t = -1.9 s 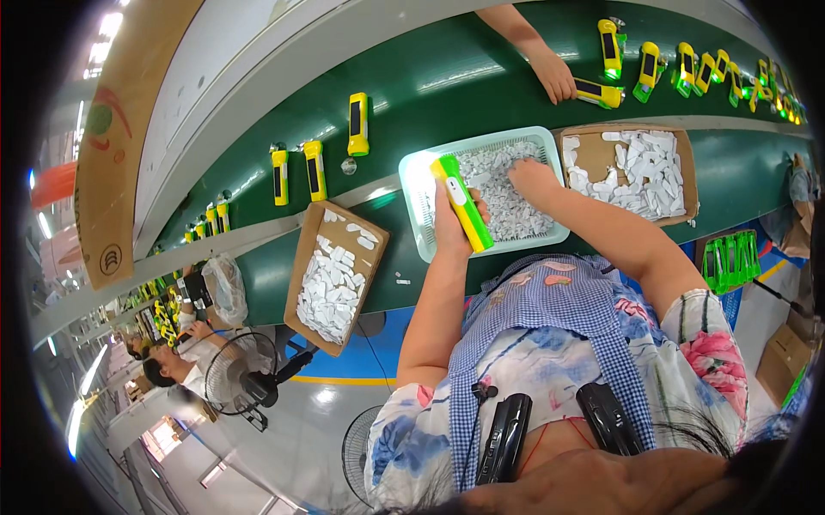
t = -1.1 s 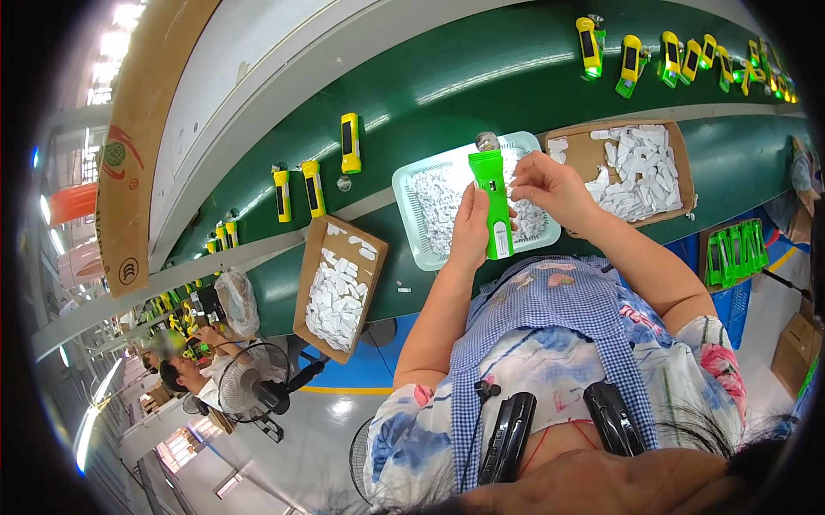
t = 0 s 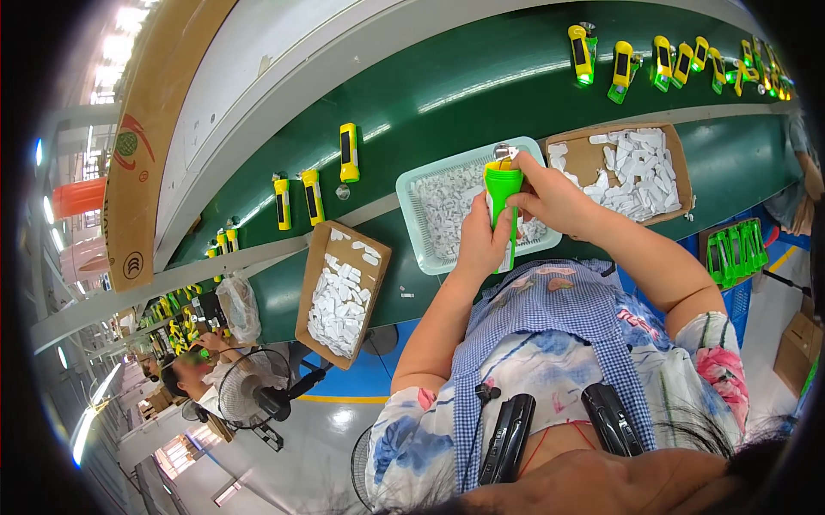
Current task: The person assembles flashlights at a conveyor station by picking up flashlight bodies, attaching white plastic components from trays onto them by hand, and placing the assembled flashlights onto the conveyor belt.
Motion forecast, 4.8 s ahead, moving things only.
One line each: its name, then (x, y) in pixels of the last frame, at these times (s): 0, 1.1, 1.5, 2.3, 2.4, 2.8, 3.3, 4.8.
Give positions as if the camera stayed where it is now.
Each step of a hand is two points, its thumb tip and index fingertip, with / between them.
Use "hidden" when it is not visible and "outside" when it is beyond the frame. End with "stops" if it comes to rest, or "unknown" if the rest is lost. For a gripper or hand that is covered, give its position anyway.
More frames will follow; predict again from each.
yellow and green flashlight: (503, 209) (357, 162) stops
yellow and green flashlight: (580, 54) (580, 54) (574, 57) (568, 76) (557, 83) (615, 109) (613, 156) (510, 192)
left hand: (507, 211)/(502, 195) (453, 100)/(429, 76) (569, 70)/(548, 62) (553, 81)/(544, 78) (544, 81)/(541, 85) (572, 106)/(584, 112) (589, 163)/(578, 141) (516, 207)/(504, 184)
right hand: (513, 199)/(513, 173) (652, 196)/(660, 183) (686, 173)/(692, 164) unknown

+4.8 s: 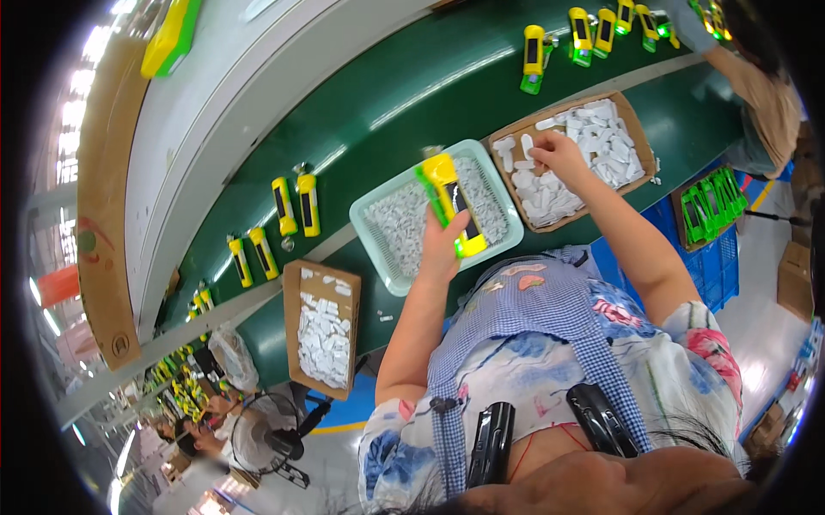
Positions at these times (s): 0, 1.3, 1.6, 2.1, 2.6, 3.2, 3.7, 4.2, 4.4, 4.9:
yellow and green flashlight: (452, 205) (473, 192) (466, 194) (457, 196) (457, 194) (458, 191) (451, 194) (431, 216) (402, 244) (399, 244)
white plastic switch plate: (527, 145) hidden hidden hidden hidden hidden hidden (431, 205) (402, 232) (399, 230)
left hand: (465, 217)/(449, 195) (453, 193)/(467, 185) (445, 186)/(460, 178) (436, 193)/(457, 180) (424, 198)/(451, 177) (445, 187)/(453, 180) (439, 190)/(448, 181) (411, 212)/(429, 203) (386, 233)/(407, 227) (380, 228)/(408, 224)
right hand: (528, 153)/(530, 150) (485, 208)/(488, 186) (483, 210)/(482, 184) (474, 216)/(471, 186) (474, 211)/(474, 183) (476, 210)/(476, 184) (471, 216)/(468, 185) (455, 246)/(472, 231) (457, 241)/(458, 222) (464, 198)/(460, 194)

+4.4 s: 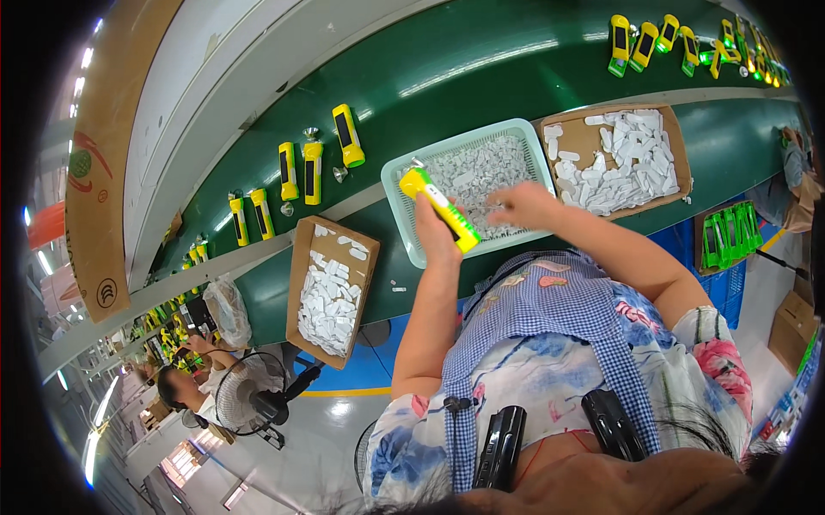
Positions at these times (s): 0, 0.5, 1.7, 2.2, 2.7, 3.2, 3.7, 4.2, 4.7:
yellow and green flashlight: (440, 209) (444, 205) (520, 198) (516, 198) (515, 195) (501, 198) (412, 107) (355, 133) (345, 144)
left hand: (421, 195)/(443, 193) (418, 188)/(448, 189) (537, 198)/(531, 173) (534, 202)/(523, 177) (532, 198)/(523, 179) (514, 190)/(511, 181) (419, 122)/(409, 111) (372, 136)/(343, 128) (499, 95)/(497, 89)
right hand: (492, 216)/(495, 198) (503, 175)/(499, 169) (554, 193)/(553, 190) (548, 192)/(548, 188) (541, 190)/(544, 173) (519, 178)/(521, 156) (544, 143)/(549, 109) (604, 78)/(617, 76) (574, 70)/(591, 57)

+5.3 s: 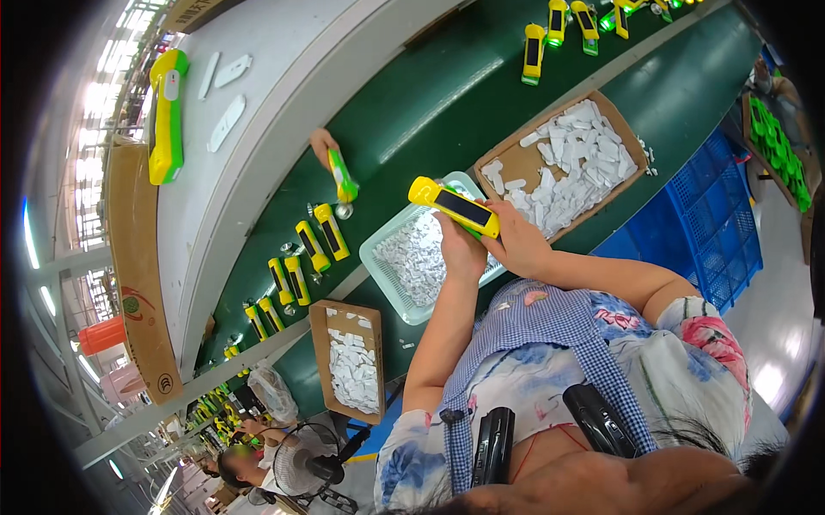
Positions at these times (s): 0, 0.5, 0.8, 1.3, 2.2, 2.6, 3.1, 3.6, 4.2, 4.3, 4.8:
yellow and green flashlight: (455, 207) (447, 227) (450, 229) (457, 236) (448, 236) (447, 231) (434, 231) (430, 241) (401, 291) (402, 290) (408, 273)
white plastic switch plate: hidden hidden hidden (451, 229) hidden hidden hidden (433, 222) (404, 278) (404, 277) hidden
left hand: (437, 213)/(462, 196) (421, 231)/(443, 211) (458, 231)/(451, 212) (492, 232)/(457, 206) (447, 224)/(449, 209) (440, 224)/(452, 214) (425, 229)/(440, 210) (413, 233)/(431, 216) (387, 277)/(401, 273) (389, 277)/(403, 271) (398, 267)/(414, 256)
right hand: (487, 241)/(491, 209) (498, 250)/(496, 226) (527, 184)/(524, 175) (452, 227)/(462, 222) (469, 228)/(475, 206) (473, 232)/(466, 202) (465, 247)/(461, 216) (462, 257)/(470, 240) (460, 218)/(454, 214) (457, 218)/(452, 216) (452, 215)/(450, 210)

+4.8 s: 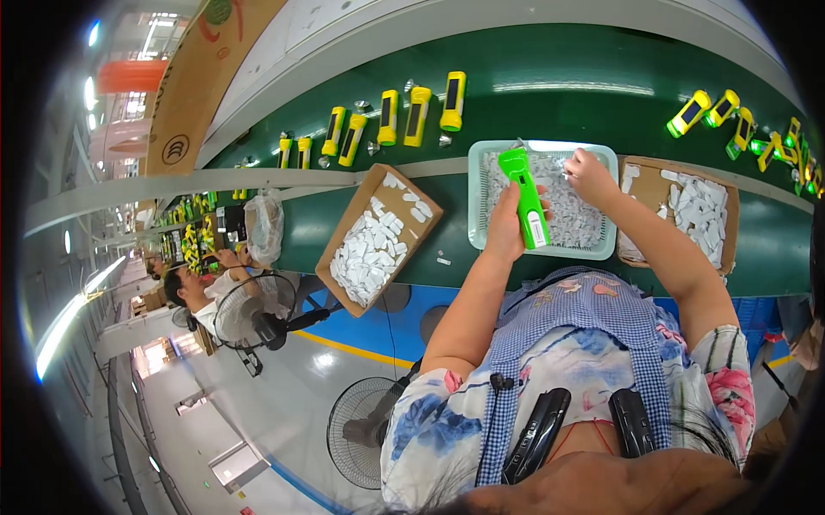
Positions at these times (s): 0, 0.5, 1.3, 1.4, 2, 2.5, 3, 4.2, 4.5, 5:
yellow and green flashlight: (525, 197) (556, 197) (563, 206) (563, 205) (559, 205) (487, 81) (458, 104) stops
yellow and green flashlight: (688, 112) (688, 112) (688, 112) (688, 112) (688, 112) (688, 112) (688, 112) (687, 186) (681, 193) (670, 205)
white plastic switch plate: hidden hidden hidden hidden hidden hidden hidden (699, 184) (703, 191) (674, 197)
left hand: (508, 184)/(527, 185) (553, 195)/(552, 176) (566, 207)/(562, 186) (566, 207)/(562, 187) (560, 202)/(558, 193) (494, 101)/(481, 88) (622, 98)/(603, 70) (670, 198)/(651, 153) (679, 214)/(657, 172) (671, 221)/(666, 192)
right hand: (570, 175)/(570, 171) (570, 203)/(573, 199) (576, 199)/(575, 197) (576, 198)/(574, 190) (567, 194)/(571, 182) (655, 180)/(665, 167) (681, 211)/(685, 208) (705, 193)/(701, 182) (707, 199)/(705, 201) (678, 199)/(681, 208)

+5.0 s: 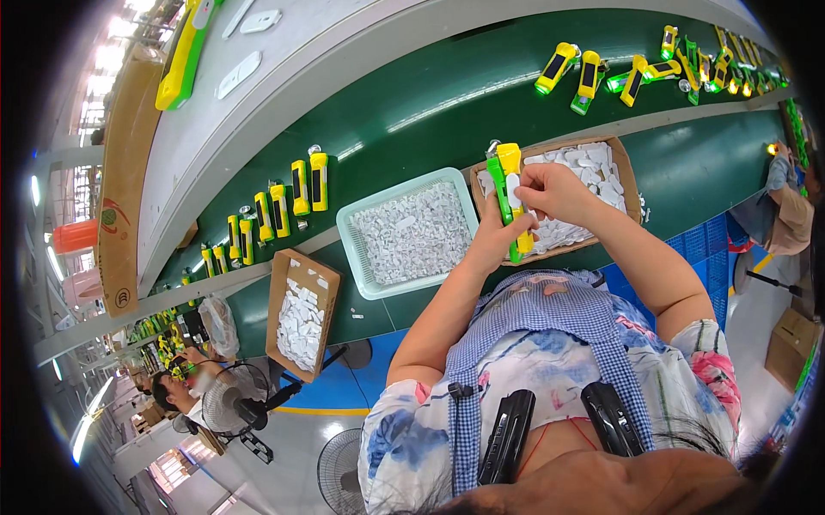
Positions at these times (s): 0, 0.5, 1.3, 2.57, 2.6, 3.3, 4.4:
yellow and green flashlight: (511, 201) (502, 208) (507, 212) (502, 197) (502, 198) (483, 205) (464, 234)
white plastic switch plate: (514, 191) (516, 193) (508, 208) hidden hidden (484, 192) (473, 220)
left hand: (525, 213)/(517, 185) (511, 218)/(509, 190) (529, 224)/(509, 191) (480, 193)/(499, 188) (478, 193)/(500, 188) (454, 197)/(478, 189) (463, 220)/(468, 210)
right hand: (518, 191)/(526, 197) (521, 193)/(530, 199) (512, 208)/(522, 213) (515, 230)/(525, 204) (514, 231)/(525, 205) (502, 238)/(507, 238) (486, 248)/(488, 241)

